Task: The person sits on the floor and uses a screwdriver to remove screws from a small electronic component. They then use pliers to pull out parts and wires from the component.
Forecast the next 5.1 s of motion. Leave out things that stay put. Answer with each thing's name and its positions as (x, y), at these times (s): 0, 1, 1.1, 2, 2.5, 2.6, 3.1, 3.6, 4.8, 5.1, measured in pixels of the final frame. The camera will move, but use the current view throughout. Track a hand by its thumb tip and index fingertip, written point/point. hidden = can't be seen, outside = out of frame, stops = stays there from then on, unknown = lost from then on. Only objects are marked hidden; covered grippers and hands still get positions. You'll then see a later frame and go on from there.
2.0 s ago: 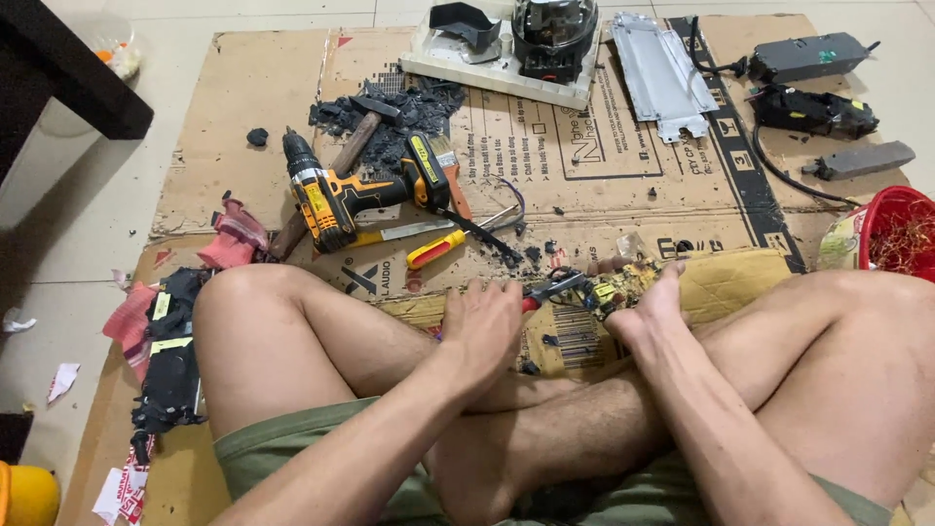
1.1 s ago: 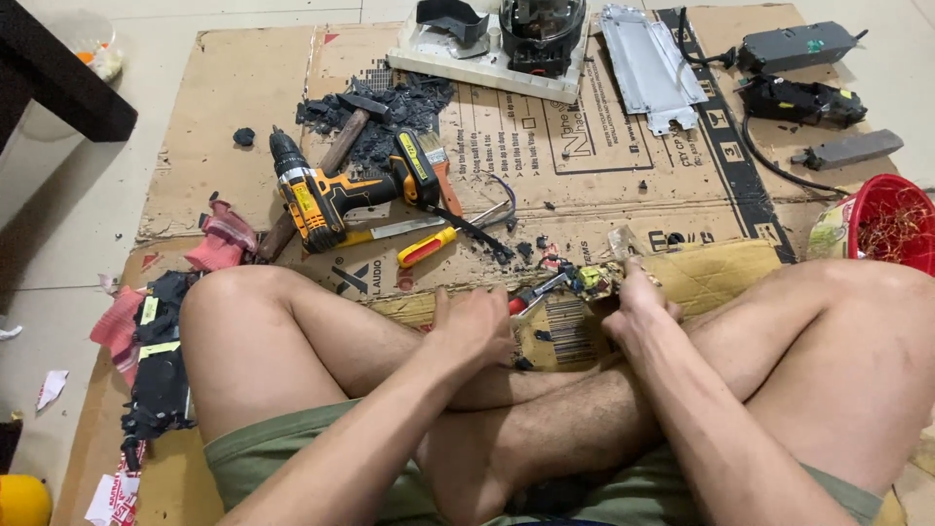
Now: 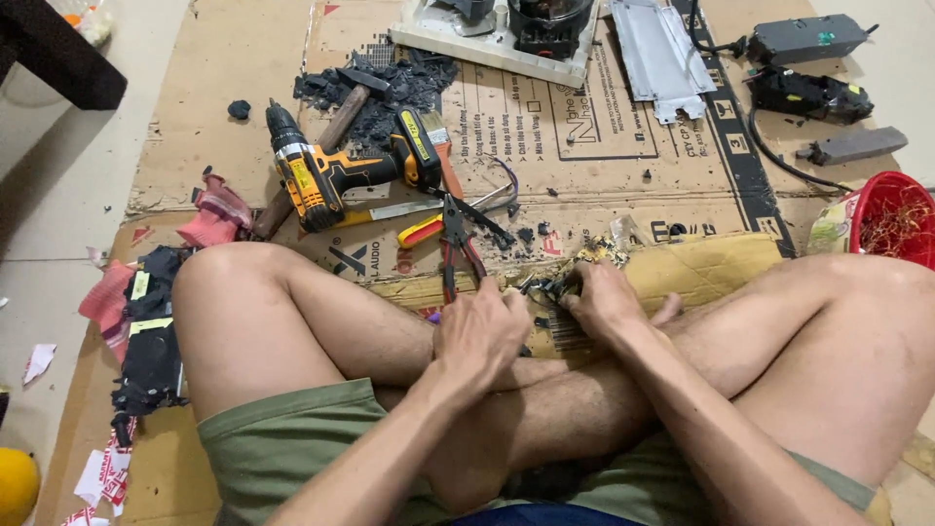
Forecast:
screwdriver with worn beige handle: hidden hidden hidden (535, 320) (519, 292) (523, 295) (520, 299) (529, 294) (518, 290) (528, 291)
left hand: (521, 307)/(504, 313) (557, 312)/(554, 313) (554, 307)/(547, 297) (559, 335)/(523, 335) (529, 301)/(522, 317) (527, 305)/(527, 322) (517, 307)/(526, 315) (527, 301)/(535, 295) (527, 304)/(535, 302) (530, 306)/(541, 305)

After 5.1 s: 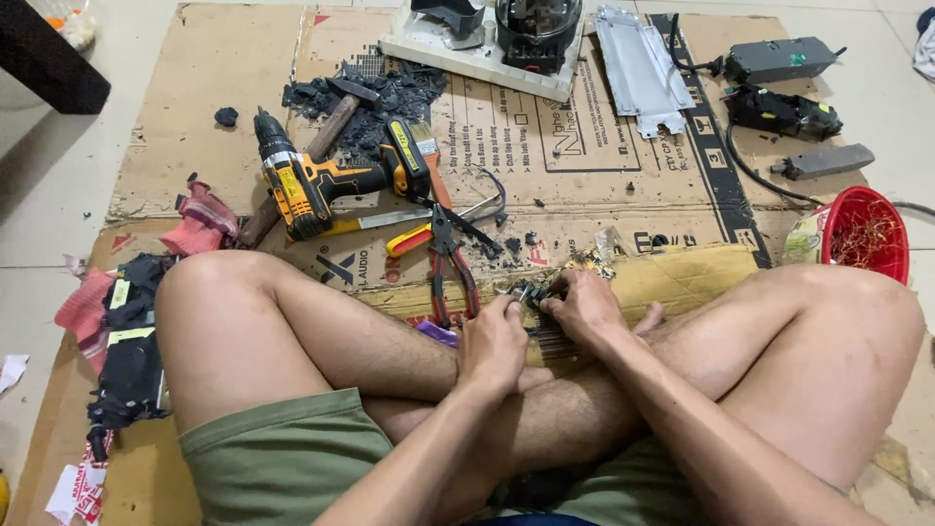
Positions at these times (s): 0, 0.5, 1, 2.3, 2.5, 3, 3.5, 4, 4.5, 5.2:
red-handled pliers: (446, 256) (446, 256) (446, 256) (450, 232) (478, 239) (428, 208) (487, 288) (478, 310) (484, 313) (495, 298)
small circuit board: (561, 282) (557, 282) (532, 294) (546, 311) (553, 313) (580, 269) (577, 293) (585, 288) (552, 247) (576, 255)
screwdriver with worn beige handle: (514, 300) (509, 300) (480, 296) (483, 284) stops
left hand: (516, 315)/(527, 313) (504, 328)/(512, 319) (493, 315)/(501, 306) (459, 268)/(433, 241) (463, 270)/(458, 252) (452, 225)/(451, 225) (471, 313)/(458, 306) (469, 348)/(455, 311) (472, 332)/(464, 311) (467, 331)/(470, 309)
right hand: (544, 305)/(548, 294) (542, 293)/(546, 290) (528, 275)/(524, 266) (524, 265)/(531, 268) (535, 257)/(531, 259) (551, 241)/(550, 252) (539, 263)/(559, 268) (559, 276)/(571, 291) (531, 257)/(583, 258) (585, 250)/(574, 260)

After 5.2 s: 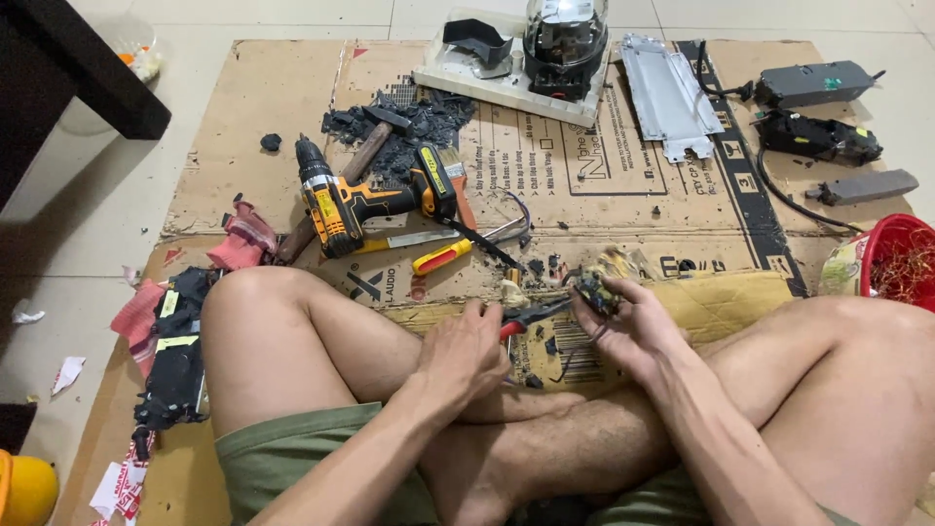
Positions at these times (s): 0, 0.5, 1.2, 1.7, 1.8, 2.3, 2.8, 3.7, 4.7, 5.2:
red-handled pliers: (519, 320) (537, 310) (530, 300) (532, 297) (534, 297) (533, 305) (524, 285) (575, 305) (568, 290) (447, 319)
small circuit board: (600, 281) (627, 267) (595, 260) (600, 258) (602, 260) (602, 263) (551, 206) (596, 273) (591, 258) (584, 260)
left hand: (491, 352)/(494, 330) (523, 350)/(519, 327) (523, 344)/(513, 312) (516, 323)/(513, 306) (520, 320)/(516, 311) (535, 340)/(521, 324) (560, 310)/(530, 322) (611, 298)/(544, 303) (602, 328)/(564, 316) (475, 314)/(474, 302)
right hand: (609, 276)/(599, 285) (602, 268)/(597, 273) (564, 288)/(569, 285) (568, 281)/(574, 280) (567, 280)/(575, 281) (570, 278)/(583, 284) (565, 291)/(598, 290) (551, 291)/(521, 303) (539, 316)/(529, 325) (544, 303)/(542, 301)

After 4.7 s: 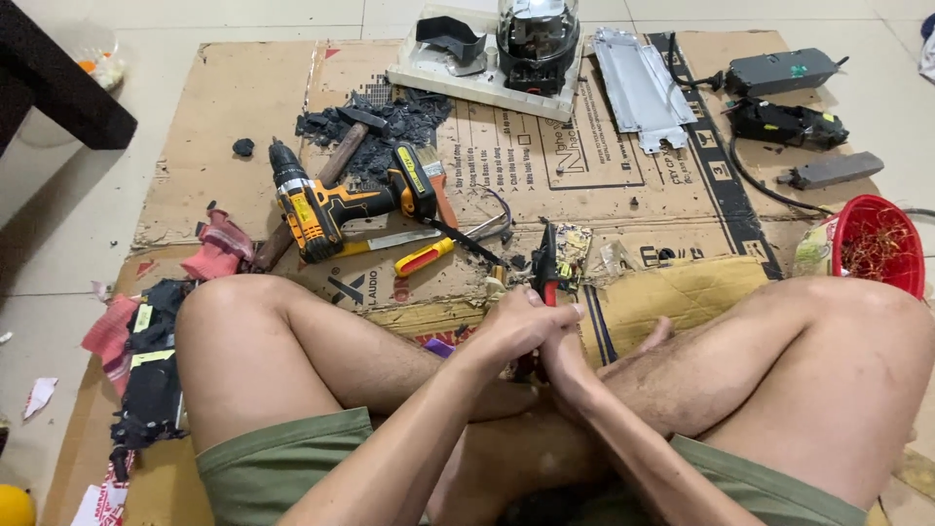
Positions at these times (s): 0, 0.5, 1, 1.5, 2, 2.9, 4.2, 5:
red-handled pliers: (548, 285) (428, 319) (434, 304) (437, 307) (437, 307) (444, 305) (442, 305) (435, 303)
short curved wire: (507, 209) (507, 209) (507, 209) (507, 209) (507, 209) (613, 195) (850, 254) (850, 254)
left hand: (581, 321)/(545, 311) (455, 314)/(455, 301) (455, 310)/(455, 297) (456, 310)/(457, 296) (458, 312)/(458, 299) (467, 310)/(468, 297) (464, 313)/(462, 300) (461, 314)/(458, 300)
right hand: (520, 312)/(510, 321) (525, 299)/(523, 297) (561, 267)/(556, 262) (579, 262)/(581, 252) (532, 262)/(533, 257) (601, 213)/(595, 215) (566, 282)/(570, 259) (553, 274)/(559, 254)

